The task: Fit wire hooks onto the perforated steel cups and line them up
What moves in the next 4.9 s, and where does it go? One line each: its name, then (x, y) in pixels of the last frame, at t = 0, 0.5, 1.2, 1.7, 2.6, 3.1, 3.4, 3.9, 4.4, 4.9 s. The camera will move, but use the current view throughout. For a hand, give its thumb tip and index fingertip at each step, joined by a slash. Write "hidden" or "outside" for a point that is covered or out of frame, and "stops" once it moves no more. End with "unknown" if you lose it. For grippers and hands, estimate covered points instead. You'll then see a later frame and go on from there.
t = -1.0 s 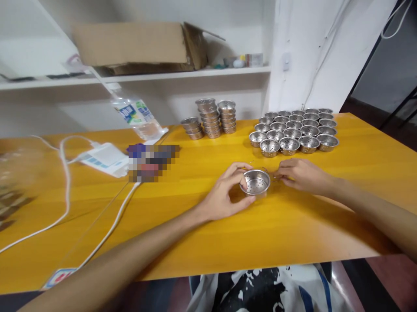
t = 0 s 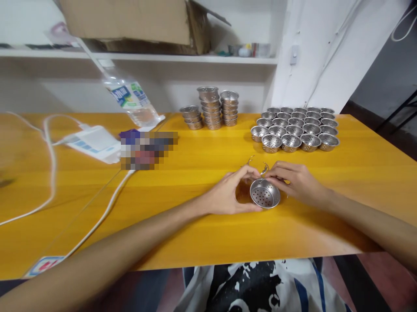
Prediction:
perforated steel cup: (265, 193) (266, 196) (261, 193) (260, 192) (261, 191) (258, 188) (257, 188) (248, 147) (250, 141) (254, 143)
curved wire hook: (265, 176) (263, 179) (264, 188) (266, 190) (266, 186) (264, 185) (263, 185) hidden hidden hidden
left hand: (263, 213)/(260, 179) (265, 215)/(264, 192) (260, 209)/(266, 190) (260, 210)/(267, 189) (261, 208)/(266, 187) (260, 200)/(265, 183) (258, 200)/(264, 181) (252, 159)/(251, 145) (251, 151)/(248, 146) (251, 148)/(248, 147)
right hand: (267, 180)/(263, 182) (265, 179)/(262, 183) (264, 206)/(261, 197) (264, 205)/(271, 198) (265, 200)/(272, 194) (261, 193)/(270, 188) (262, 191)/(267, 190) (269, 170)/(266, 167) (267, 180)/(258, 179) (267, 181)/(258, 180)

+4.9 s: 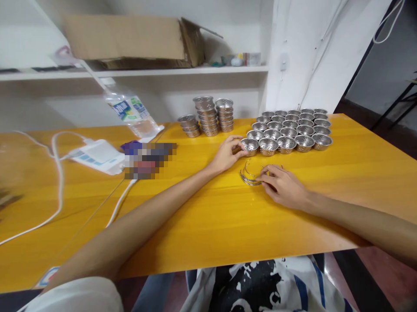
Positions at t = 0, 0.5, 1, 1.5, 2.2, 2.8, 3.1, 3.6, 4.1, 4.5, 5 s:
perforated steel cup: (203, 101) (203, 101) (203, 101) (218, 122) (246, 161) (257, 180) (264, 195) (275, 214) (274, 214) (272, 202) (273, 201)
curved wire hook: hidden hidden hidden hidden (279, 161) (279, 158) (285, 158) (281, 170) (281, 171) (282, 159) (281, 164)
left hand: (247, 152)/(244, 151) (246, 150)/(243, 148) (248, 155)/(246, 141) unknown
right hand: (264, 183)/(255, 182) (270, 165)/(266, 163) (268, 168)/(265, 169) (265, 176)/(264, 179) (281, 149)/(283, 156) (280, 148)/(285, 153) (287, 140)/(291, 148) (283, 155)/(284, 158) (284, 158)/(284, 160) (286, 150)/(284, 154) (287, 152)/(284, 154)

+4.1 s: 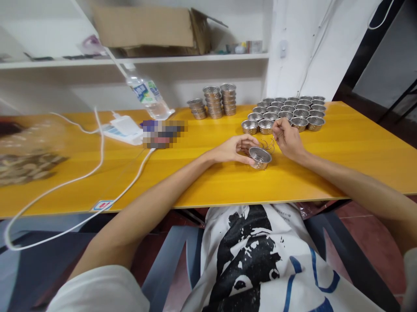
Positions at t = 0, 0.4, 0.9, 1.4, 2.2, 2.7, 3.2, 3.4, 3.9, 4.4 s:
curved wire hook: (272, 139) (273, 130) (272, 133) (270, 135) (265, 143) (263, 144) (257, 150) (258, 154) stops
right hand: (273, 125)/(275, 132) (276, 119)/(276, 128) (276, 119)/(275, 126) (268, 130)/(268, 132) (262, 141)/(261, 144) (261, 141)/(260, 143) (259, 148)/(255, 149) (257, 160)/(258, 155) (253, 161)/(261, 157) (252, 162)/(261, 157)

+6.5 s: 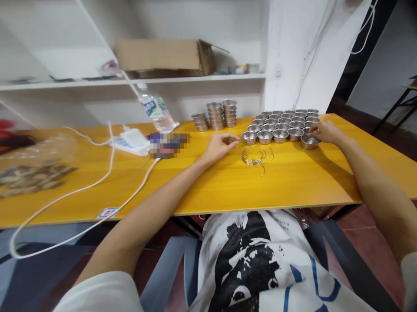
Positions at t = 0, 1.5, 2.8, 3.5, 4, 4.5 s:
perforated steel cup: (199, 117) (189, 104) (246, 170) (258, 172) stops
curved wire hook: hidden (258, 169) (261, 161) (261, 159) (260, 159) (258, 167)
left hand: (239, 143)/(239, 141) (199, 100)/(195, 112) (242, 181)/(253, 162) (256, 183)/(258, 159) (258, 183)/(257, 164) (255, 183)/(260, 168)
right hand: (308, 136)/(310, 135) (263, 174)/(263, 178) (266, 160)/(264, 163) (260, 154)/(259, 157) (261, 155)/(258, 158) (259, 164)/(256, 167)

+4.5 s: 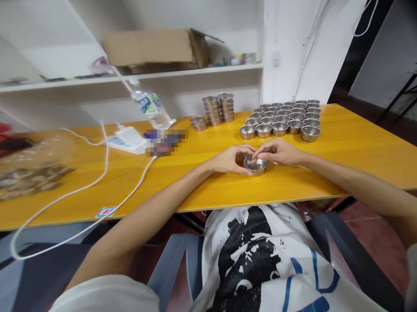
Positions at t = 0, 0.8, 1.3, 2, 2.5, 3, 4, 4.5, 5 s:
perforated steel cup: (255, 164) (252, 164) (254, 163) (260, 153) (290, 129) (293, 134) stops
left hand: (254, 177)/(259, 161) (256, 181)/(261, 162) (257, 177)/(260, 159) (263, 170)/(258, 143) (252, 148)/(252, 133) (251, 152)/(254, 142) (205, 134)/(206, 127) (204, 129)/(202, 123) (211, 130)/(204, 131)
right hand: (257, 157)/(255, 161) (254, 169)/(264, 165) (254, 161)/(257, 160) (259, 152)/(265, 147) (290, 124)/(287, 121) (293, 129)/(290, 127) (294, 119)/(291, 119) (271, 151)/(261, 154) (268, 151)/(263, 154)

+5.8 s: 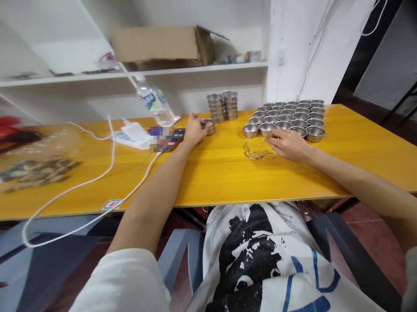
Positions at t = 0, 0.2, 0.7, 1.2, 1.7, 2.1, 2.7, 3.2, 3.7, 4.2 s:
perforated steel cup: (207, 125) (206, 123) (258, 157) (262, 165) (263, 166) (265, 162) (269, 161) (271, 161) (271, 163) (260, 164)
curved wire hook: (265, 143) (265, 142) (267, 139) (263, 149) (263, 149) (263, 153) (264, 153) (264, 155) (265, 156) (257, 160)
left hand: (211, 125)/(207, 125) (211, 123)/(205, 123) (252, 169)/(260, 146) (257, 179)/(270, 146) (257, 174)/(272, 142) (269, 174)/(266, 153) (273, 173)/(267, 152) (276, 174)/(271, 151) (272, 160)/(265, 153) (261, 156)/(264, 152)
right hand: (270, 142)/(267, 145) (271, 140)/(267, 143) (272, 137)/(266, 138) (266, 148)/(262, 153) (267, 147)/(262, 149) (265, 148)/(261, 151) (266, 150)/(261, 153) (266, 151)/(261, 154) (267, 150)/(260, 153) (260, 161)/(256, 161)

